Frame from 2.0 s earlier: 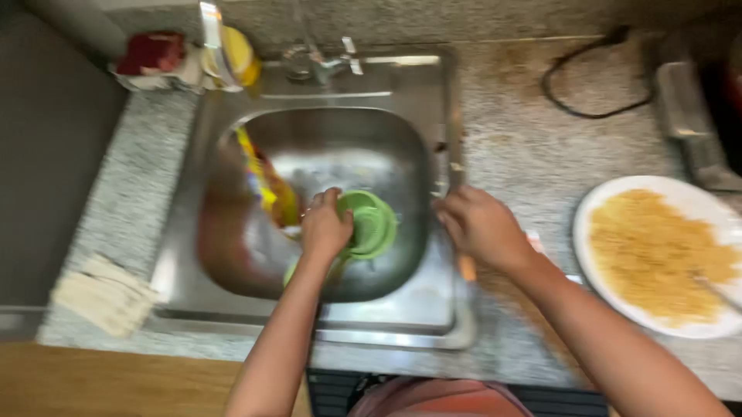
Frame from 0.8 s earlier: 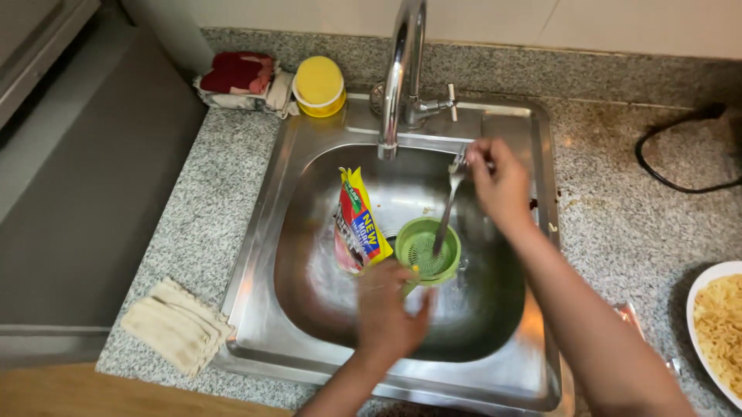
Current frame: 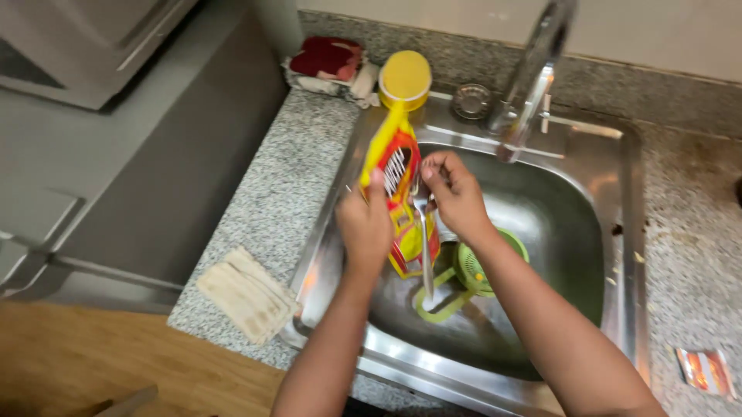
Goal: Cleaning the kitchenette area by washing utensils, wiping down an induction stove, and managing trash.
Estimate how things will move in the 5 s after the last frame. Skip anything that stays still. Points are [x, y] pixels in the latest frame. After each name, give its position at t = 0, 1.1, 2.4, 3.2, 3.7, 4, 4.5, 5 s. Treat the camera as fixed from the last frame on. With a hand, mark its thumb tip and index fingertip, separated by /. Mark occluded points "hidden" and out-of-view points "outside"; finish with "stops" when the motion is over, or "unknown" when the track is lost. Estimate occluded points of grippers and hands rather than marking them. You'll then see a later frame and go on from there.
red and yellow Datu Puti pouch: [400, 191] [262, 114] stops
metal fork: [424, 243] [389, 216] [450, 240] [457, 249] [452, 251] [441, 247] [449, 241] [459, 242]
left hand: [375, 177]/[383, 183] [350, 162]/[320, 132] [455, 205]/[459, 194] [458, 232]/[461, 238] [461, 194]/[466, 208] [452, 227]/[454, 220] [461, 219]/[465, 210] [467, 219]/[469, 206]
right hand: [427, 170]/[423, 166] [395, 157]/[400, 143] [532, 111]/[537, 99] [457, 203]/[454, 205] [470, 211]/[466, 186] [453, 213]/[457, 190] [469, 198]/[463, 190] [527, 135]/[553, 115]

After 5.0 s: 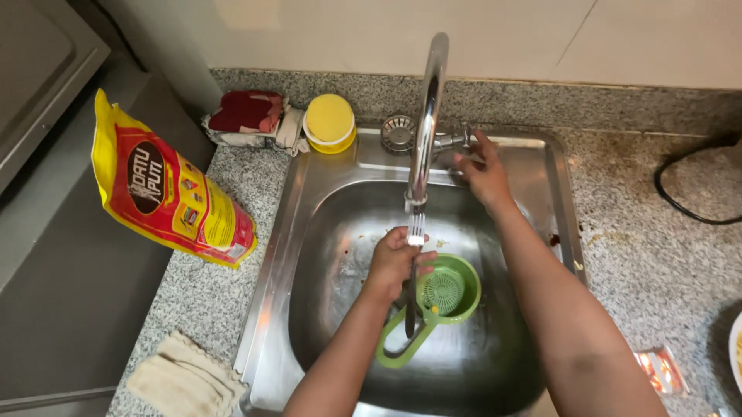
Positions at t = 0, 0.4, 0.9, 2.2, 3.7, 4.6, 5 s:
metal fork: [413, 272] [407, 280] [406, 267] [445, 285] outside outside outside
left hand: [415, 248]/[416, 234] [418, 239]/[419, 234] [414, 240]/[419, 244] [422, 294]/[427, 298] outside outside [736, 350]/[721, 348]
right hand: [456, 157]/[477, 133] [463, 146]/[473, 128] [437, 222]/[438, 202] [505, 334]/[511, 306] outside outside outside

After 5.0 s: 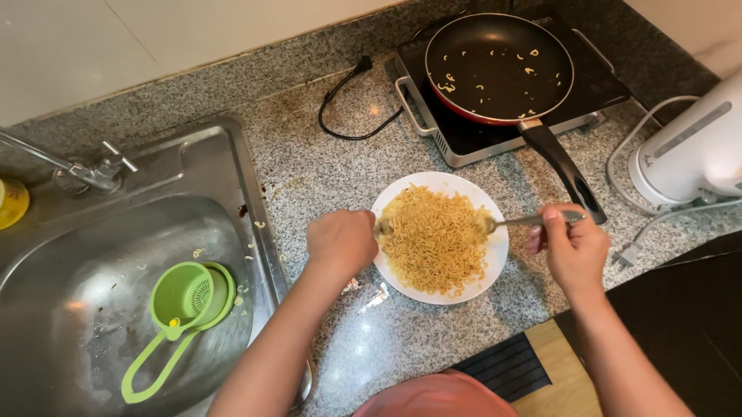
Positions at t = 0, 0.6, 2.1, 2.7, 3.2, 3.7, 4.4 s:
metal fork: [376, 229] [383, 232] [398, 234] [422, 230] [382, 225] [389, 238] [391, 237]
metal fork: [527, 220] [531, 210] [486, 255] [511, 221] [497, 252] [523, 219] [515, 223]
left hand: [358, 235]/[361, 236] [363, 236]/[379, 231] [378, 240]/[398, 241] [400, 266]/[412, 230] [364, 249]/[377, 229] [368, 261]/[376, 251] [373, 251]/[384, 241]
right hand: [551, 210]/[540, 212] [564, 198]/[549, 198] [505, 278]/[500, 261] [555, 217]/[544, 214] [525, 230]/[517, 241] [559, 203]/[554, 208] [554, 205]/[536, 207]

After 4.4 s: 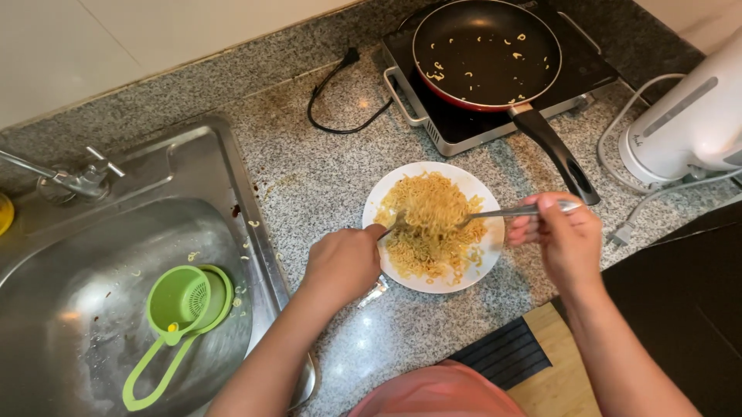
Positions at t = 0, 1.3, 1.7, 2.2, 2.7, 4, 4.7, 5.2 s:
metal fork: [386, 232] [376, 223] [369, 219] [377, 234] [381, 217] [366, 233] [376, 239] [399, 242]
metal fork: [510, 212] [519, 217] [494, 248] [518, 235] [494, 238] [530, 237] [525, 198] [505, 233]
left hand: [368, 247]/[380, 236] [354, 246]/[362, 230] [349, 238]/[361, 225] [352, 254]/[370, 234] [363, 235]/[376, 220] [346, 251]/[354, 238] [357, 252]/[369, 246] [382, 258]/[395, 249]
right hand: [548, 192]/[531, 195] [550, 205]/[540, 204] [525, 224]/[519, 238] [568, 224]/[555, 233] [532, 236]/[519, 236] [559, 242]/[545, 235] [555, 205]/[541, 196] [540, 221]/[521, 220]

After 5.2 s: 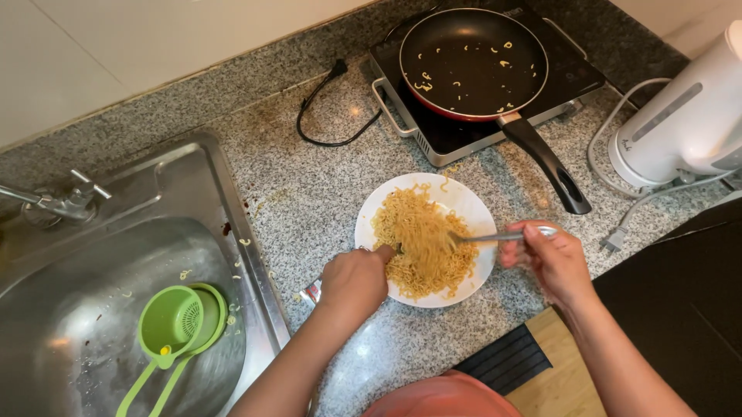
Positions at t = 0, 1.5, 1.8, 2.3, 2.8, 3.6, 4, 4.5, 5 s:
metal fork: [392, 250] [380, 229] [384, 227] [370, 239] [374, 246] [388, 237] [406, 229] [377, 251] [390, 259]
metal fork: [496, 237] [504, 218] [499, 211] [492, 187] [476, 214] [470, 236] [502, 227] [501, 248] [494, 228]
left hand: [375, 267]/[387, 257] [357, 242]/[369, 235] [362, 239]/[377, 233] [343, 259]/[354, 253] [361, 265]/[373, 255] [368, 252]/[387, 239] [389, 269]/[396, 233] [360, 281]/[362, 259] [376, 279]/[388, 268]
right hand: [530, 225]/[512, 224] [536, 224]/[523, 216] [542, 214]/[525, 207] [524, 182]/[513, 179] [501, 192]/[491, 194] [500, 256]/[487, 243] [540, 232]/[526, 223] [535, 238]/[513, 242] [533, 214]/[511, 217]

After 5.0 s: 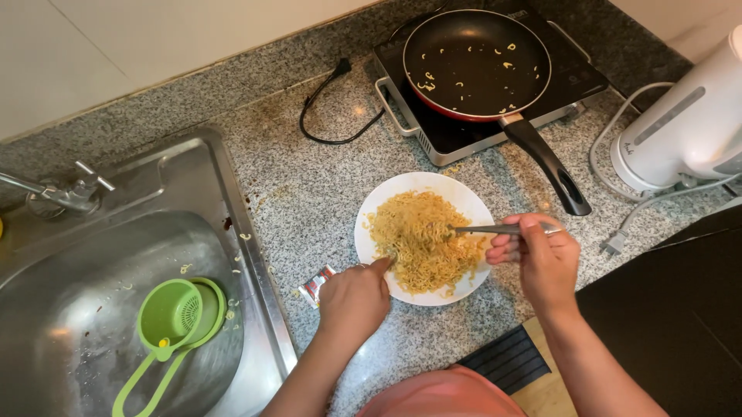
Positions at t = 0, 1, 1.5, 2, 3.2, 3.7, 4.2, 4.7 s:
metal fork: [390, 258] [378, 244] [377, 254] [387, 248] [376, 252] [376, 250] [388, 226] [388, 225]
metal fork: [493, 229] [468, 240] [488, 211] [516, 242] [511, 238] [485, 243] [511, 235] [458, 254]
left hand: [375, 278]/[387, 268] [363, 263]/[372, 254] [357, 267]/[372, 260] [363, 273]/[371, 253] [351, 260]/[365, 258] [356, 268]/[371, 259] [373, 271]/[375, 238] [367, 273]/[375, 238]
right hand: [531, 215]/[510, 218] [494, 221]/[486, 228] [519, 195]/[510, 202] [524, 230]/[526, 234] [533, 244]/[523, 231] [514, 250]/[505, 241] [550, 240]/[540, 236] [493, 298]/[477, 278]

